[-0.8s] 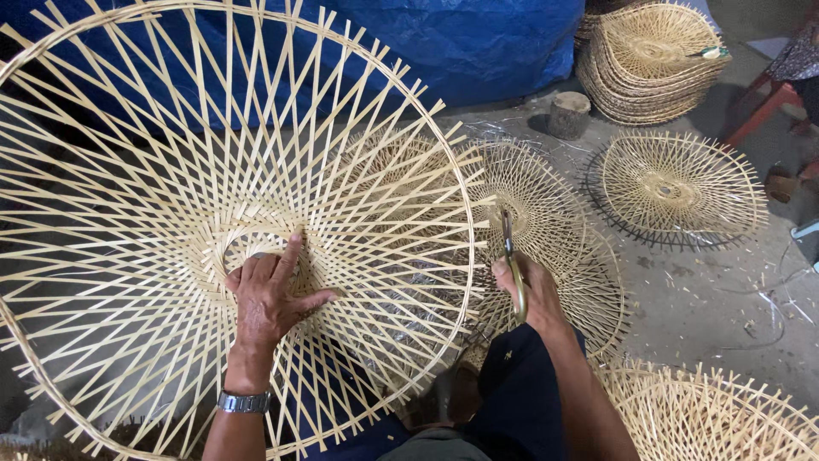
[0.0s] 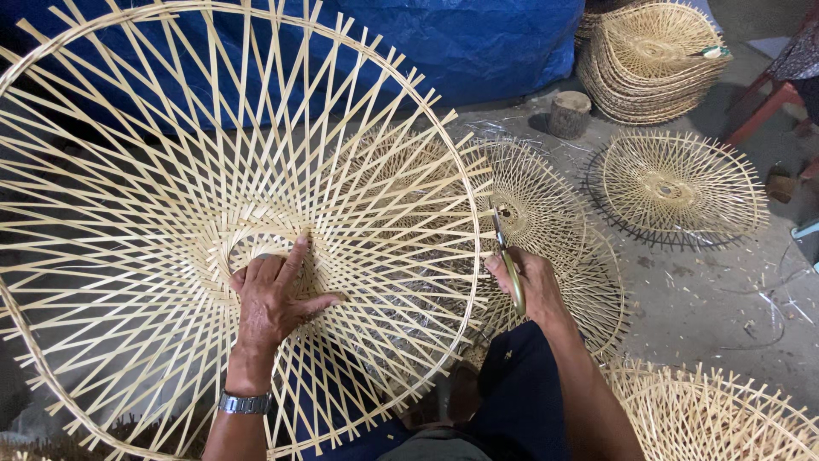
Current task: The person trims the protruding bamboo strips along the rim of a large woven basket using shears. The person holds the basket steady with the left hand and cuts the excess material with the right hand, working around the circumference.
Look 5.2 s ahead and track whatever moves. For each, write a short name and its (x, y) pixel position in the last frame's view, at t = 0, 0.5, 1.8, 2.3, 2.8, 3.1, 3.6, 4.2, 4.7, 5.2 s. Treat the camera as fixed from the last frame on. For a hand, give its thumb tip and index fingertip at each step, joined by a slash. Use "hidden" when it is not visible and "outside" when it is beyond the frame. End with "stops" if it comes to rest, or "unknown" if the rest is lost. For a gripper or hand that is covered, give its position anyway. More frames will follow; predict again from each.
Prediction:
brass-handled shears: (509, 262) (508, 263) (522, 290) (509, 276) (503, 276) (509, 279) (505, 272) (503, 272) stops
left hand: (341, 306)/(306, 238) (338, 305)/(309, 242) (354, 277)/(296, 228) (352, 280)/(301, 227) (350, 282)/(299, 227) (347, 282)/(298, 228) (346, 288)/(299, 233) (344, 288)/(299, 233) (342, 292)/(296, 238) (341, 294)/(298, 238)
right hand: (494, 260)/(503, 279) (494, 263)/(500, 280) (510, 289)/(497, 290) (497, 275)/(496, 286) (491, 273)/(490, 288) (496, 281)/(493, 294) (490, 268)/(494, 285) (488, 270)/(495, 291) (496, 266)/(497, 281) (487, 264)/(494, 282)

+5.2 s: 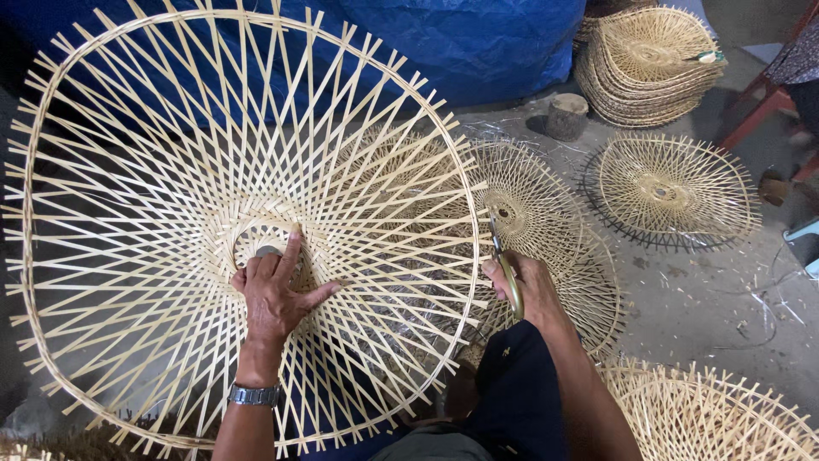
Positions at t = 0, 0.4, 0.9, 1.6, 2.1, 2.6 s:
large woven bamboo basket: (257, 234) (258, 235) (255, 233) (258, 235) (262, 238) (237, 235)
brass-handled shears: (504, 264) (501, 269) (497, 276) (496, 273) (496, 267) (503, 296)
left hand: (342, 291)/(300, 234) (341, 292)/(299, 233) (336, 295)/(297, 235) (334, 299)/(306, 236) (338, 300)/(310, 239) (320, 284)/(282, 229)
right hand: (488, 262)/(495, 281) (486, 267)/(496, 290) (481, 275)/(490, 297) (482, 268)/(490, 287) (479, 262)/(485, 281) (496, 283)/(484, 305)

